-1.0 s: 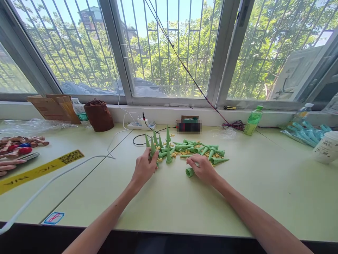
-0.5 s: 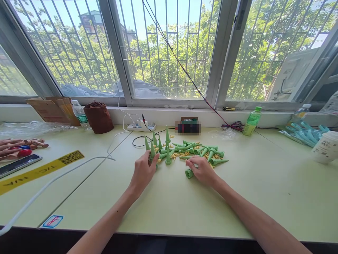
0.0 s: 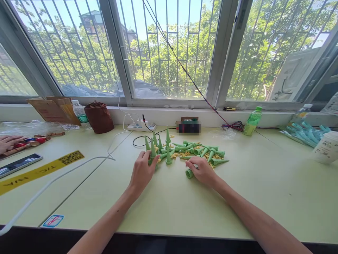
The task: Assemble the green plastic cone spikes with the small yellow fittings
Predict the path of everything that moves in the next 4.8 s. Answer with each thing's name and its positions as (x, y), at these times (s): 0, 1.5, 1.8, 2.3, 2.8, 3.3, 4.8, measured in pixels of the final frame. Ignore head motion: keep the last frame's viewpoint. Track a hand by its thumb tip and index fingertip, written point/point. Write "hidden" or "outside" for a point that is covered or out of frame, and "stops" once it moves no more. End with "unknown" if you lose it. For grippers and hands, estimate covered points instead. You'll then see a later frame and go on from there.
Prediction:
left hand: (158, 156)/(155, 156) (172, 149)/(175, 144) (170, 154)/(174, 152) (172, 156)/(176, 155) (186, 175)/(187, 179) stops
right hand: (187, 162)/(188, 170) (186, 161)/(188, 171) (185, 162)/(187, 171) (186, 162)/(185, 167) (171, 154)/(168, 150) (163, 157)/(162, 152) (169, 159)/(166, 154)

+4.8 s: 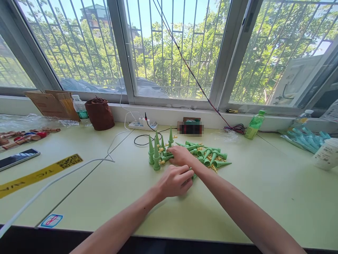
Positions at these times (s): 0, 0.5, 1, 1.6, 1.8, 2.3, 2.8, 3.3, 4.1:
green plastic cone spike: (168, 157) (168, 156) (167, 152) (169, 148) (177, 138) (197, 140) (195, 143) (192, 144) (190, 146)
green plastic cone spike: (166, 153) (166, 153) (170, 149) (173, 146) (184, 139) (204, 143) (200, 146) (198, 149) (197, 149)
left hand: (188, 176)/(191, 179) (189, 176)/(191, 179) (189, 176)/(191, 178) (185, 170)/(187, 172) (178, 160)/(181, 161) (168, 156)/(176, 151) (177, 154)/(180, 148) (150, 147)/(149, 145) (153, 149)/(148, 152)
right hand: (171, 159)/(168, 154) (173, 157)/(171, 156) (173, 155)/(171, 155) (172, 152)/(173, 153) (177, 144)/(180, 147) (194, 145)/(195, 149) (194, 148)/(194, 151) (191, 150)/(195, 157) (190, 152)/(195, 158)

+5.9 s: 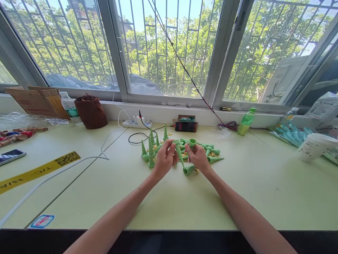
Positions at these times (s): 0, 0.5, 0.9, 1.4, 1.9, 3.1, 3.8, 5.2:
green plastic cone spike: (180, 153) (178, 156) (178, 160) (182, 168) (185, 172) (180, 157) (181, 158) (185, 158)
green plastic cone spike: (192, 144) (186, 149) (183, 150) hidden hidden hidden hidden hidden
small yellow fitting: hidden hidden hidden hidden (196, 158) (188, 162) (186, 156) (189, 152)
left hand: (176, 144)/(178, 145) (177, 145)/(177, 147) (178, 146)/(178, 150) (186, 152)/(185, 157) (192, 161)/(191, 164) (180, 147)/(179, 151) (180, 146)/(177, 151) (182, 148)/(180, 152)
right hand: (186, 145)/(186, 149) (180, 156)/(183, 154) (180, 155)/(182, 143) (190, 145)/(189, 145) (196, 159)/(200, 163) (188, 161)/(185, 155) (187, 156)/(182, 148) (192, 150)/(188, 150)

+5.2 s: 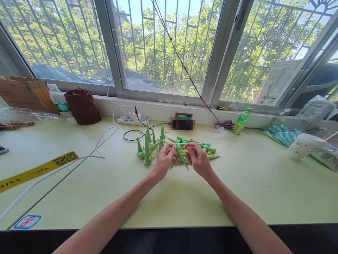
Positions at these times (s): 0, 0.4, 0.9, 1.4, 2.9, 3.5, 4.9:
left hand: (179, 146)/(176, 150) (180, 147)/(178, 152) (181, 148)/(177, 151) (182, 150)/(178, 153) (182, 154)/(180, 156) (181, 152)/(180, 155) (178, 146)/(181, 158)
right hand: (188, 148)/(184, 148) (186, 149)/(184, 152) (187, 149)/(185, 152) (187, 149)/(185, 152) (185, 150)/(188, 157) (185, 150)/(189, 160) (190, 147)/(190, 157)

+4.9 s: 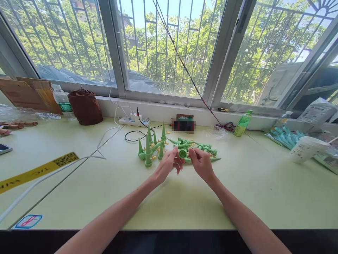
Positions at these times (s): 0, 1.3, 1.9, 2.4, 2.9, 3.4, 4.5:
green plastic cone spike: (183, 153) (182, 153) (185, 162) (185, 150) (182, 156) (184, 153) (184, 153)
left hand: (179, 147)/(182, 159) (182, 149)/(183, 165) (187, 157)/(181, 163) (187, 157)/(183, 153) (182, 150)/(183, 161) (186, 157)/(187, 158) (186, 157)/(185, 155)

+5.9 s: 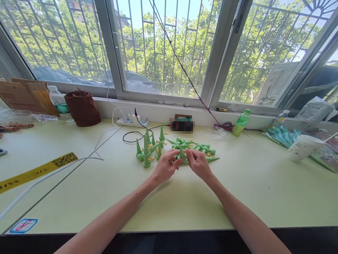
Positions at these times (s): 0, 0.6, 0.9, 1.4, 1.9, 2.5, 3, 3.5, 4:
left hand: (184, 159)/(184, 159) (180, 150)/(181, 166) (183, 154)/(181, 162) (185, 157)/(183, 151) (176, 147)/(180, 166) (186, 160)/(183, 156) (180, 149)/(180, 161) (181, 151)/(181, 164) (186, 161)/(181, 158)

